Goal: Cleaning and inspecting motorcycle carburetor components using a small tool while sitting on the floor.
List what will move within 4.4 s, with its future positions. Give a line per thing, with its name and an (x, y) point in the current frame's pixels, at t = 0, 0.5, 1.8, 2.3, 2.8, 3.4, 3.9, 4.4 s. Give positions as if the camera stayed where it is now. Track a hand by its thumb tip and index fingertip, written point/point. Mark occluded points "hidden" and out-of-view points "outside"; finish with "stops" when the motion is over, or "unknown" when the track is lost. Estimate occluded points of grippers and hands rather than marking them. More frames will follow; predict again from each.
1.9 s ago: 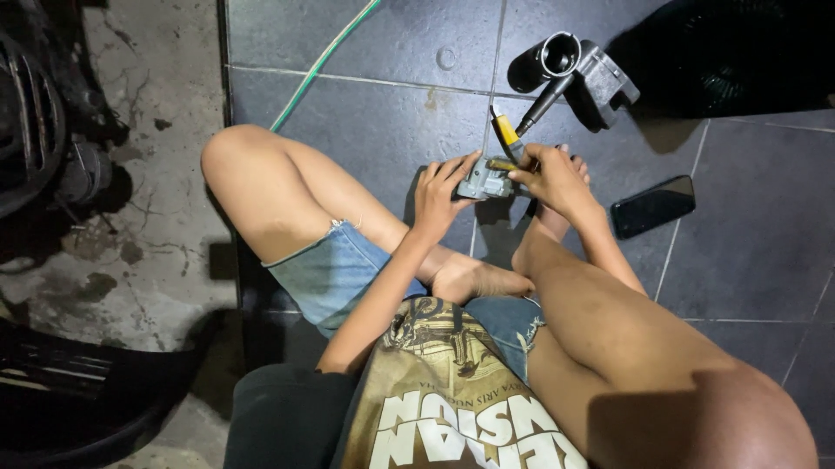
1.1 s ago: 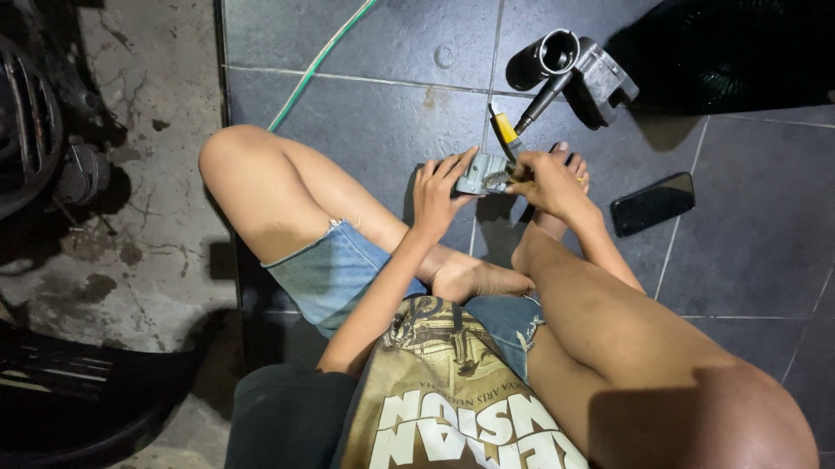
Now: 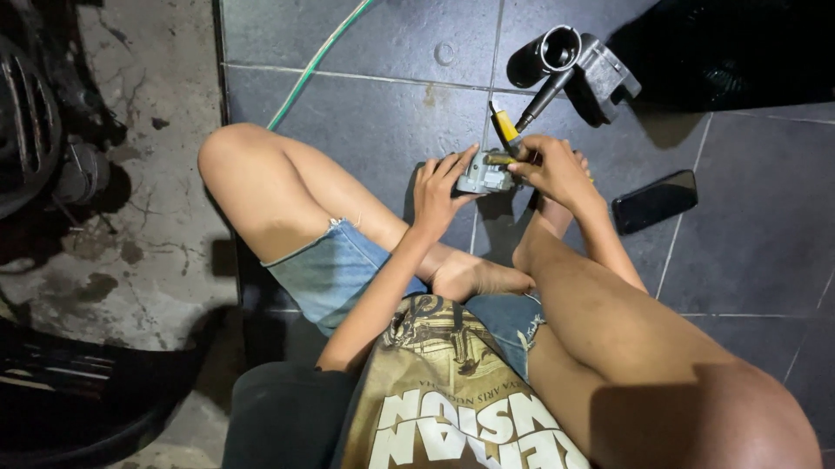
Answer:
small yellow-handled wire brush: (532, 165) (533, 164) (528, 182) (534, 178) (536, 176) (549, 159) (553, 183) (546, 143)
left hand: (480, 196)/(477, 146) (484, 193)/(473, 142) (478, 196)/(473, 142) (479, 194)/(472, 141) (473, 194)/(471, 140) (492, 197)/(466, 137) (477, 178)/(440, 136) (489, 194)/(455, 137)
right hand: (515, 172)/(523, 166) (507, 166)/(517, 162) (494, 187)/(506, 179) (501, 178)/(505, 171) (501, 175)/(507, 170) (518, 144)/(529, 144) (524, 169)/(535, 171) (508, 147)/(517, 139)

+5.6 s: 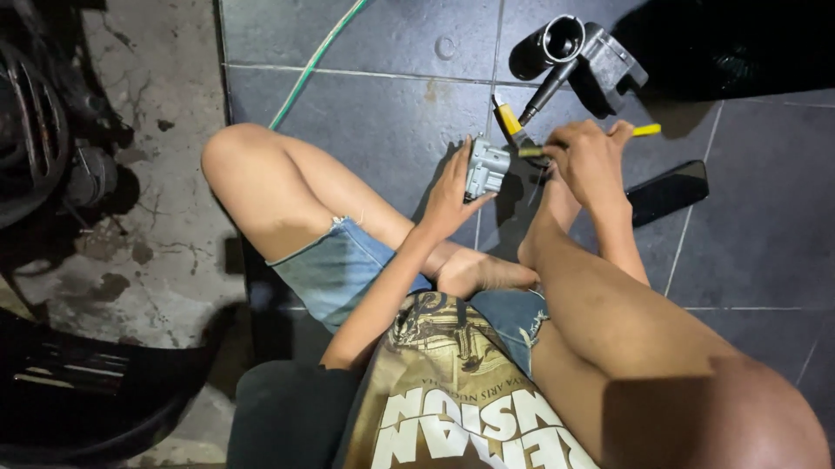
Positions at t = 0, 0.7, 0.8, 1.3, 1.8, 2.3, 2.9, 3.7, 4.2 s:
small yellow-handled wire brush: (588, 141) (536, 142) (540, 139) (533, 134) (530, 139) (549, 151) (552, 149) (551, 147) (529, 184)
left hand: (498, 195)/(468, 135) (494, 195)/(464, 137) (495, 195)/(463, 137) (493, 194)/(465, 137) (492, 194)/(463, 137) (490, 195)/(449, 137) (484, 200)/(462, 164) (480, 214)/(441, 161) (460, 213)/(441, 190)
right hand: (541, 148)/(551, 150) (496, 152)/(505, 150) (497, 147)/(506, 145) (489, 143)/(500, 142) (489, 150)/(499, 148) (516, 148)/(525, 143) (530, 143)/(536, 143) (526, 137)/(535, 138) (503, 185)/(504, 182)

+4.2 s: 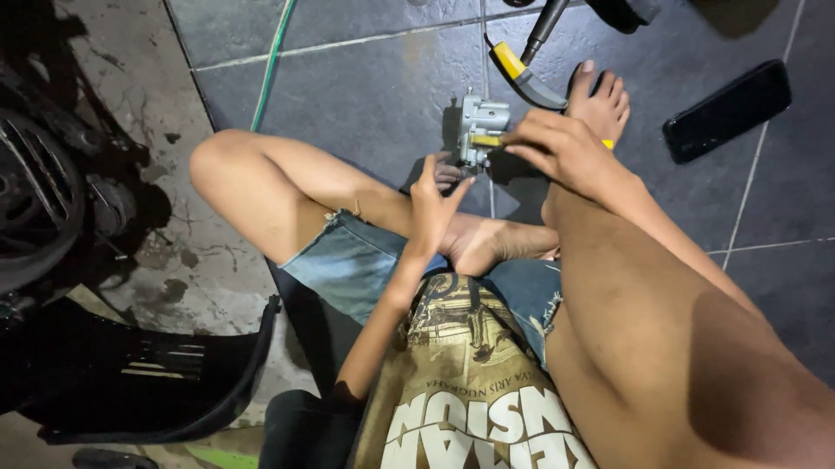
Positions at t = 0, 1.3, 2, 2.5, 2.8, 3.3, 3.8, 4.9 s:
small yellow-handled wire brush: (539, 142) (545, 140) (540, 136) (539, 137) (541, 141) (542, 142) (561, 91) (550, 82)
left hand: (474, 179)/(449, 157) (466, 181)/(455, 172) (465, 183)/(455, 174) (465, 184)/(456, 173) (465, 184)/(457, 173) (465, 185)/(454, 175) (465, 185)/(454, 172) (470, 138)/(440, 127)
right hand: (508, 148)/(509, 144) (514, 140)/(521, 135) (512, 135)/(512, 129) (512, 139)/(511, 134) (512, 141)/(518, 136) (513, 139)/(518, 132) (563, 96)/(571, 92) (551, 78)/(553, 83)

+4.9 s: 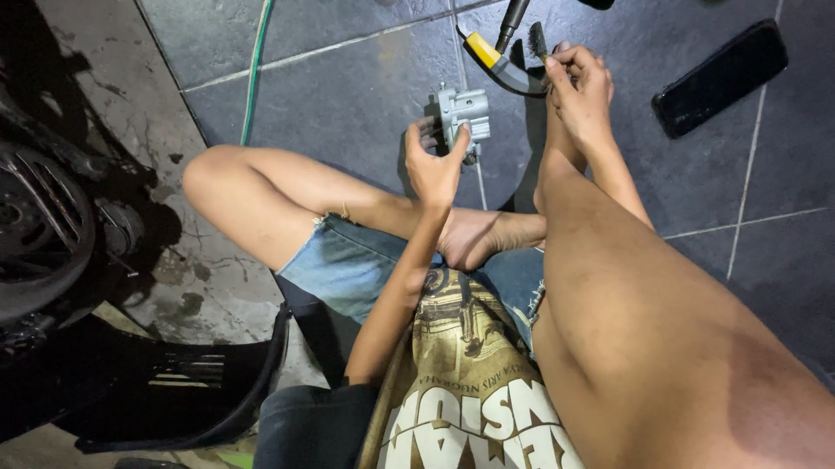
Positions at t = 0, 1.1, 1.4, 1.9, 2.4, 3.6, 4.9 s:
gray metal carburetor body: (462, 120) (462, 116) (441, 126) (443, 128) (440, 125) (445, 133) (449, 131)
small yellow-handled wire brush: (547, 65) (548, 60) (552, 59) (553, 58) (549, 56) (493, 115) (487, 112)
left hand: (465, 130)/(435, 122) (469, 128)/(439, 102) (457, 140)/(431, 102) (443, 150)/(427, 97) (457, 162)/(408, 113) (444, 152)/(412, 116) (452, 157)/(421, 119)
right hand: (547, 61)/(550, 66) (552, 59)/(550, 67) (556, 61)/(554, 70) (556, 55)/(555, 66) (558, 54)/(559, 57) (491, 124)/(481, 112) (479, 117)/(486, 115)

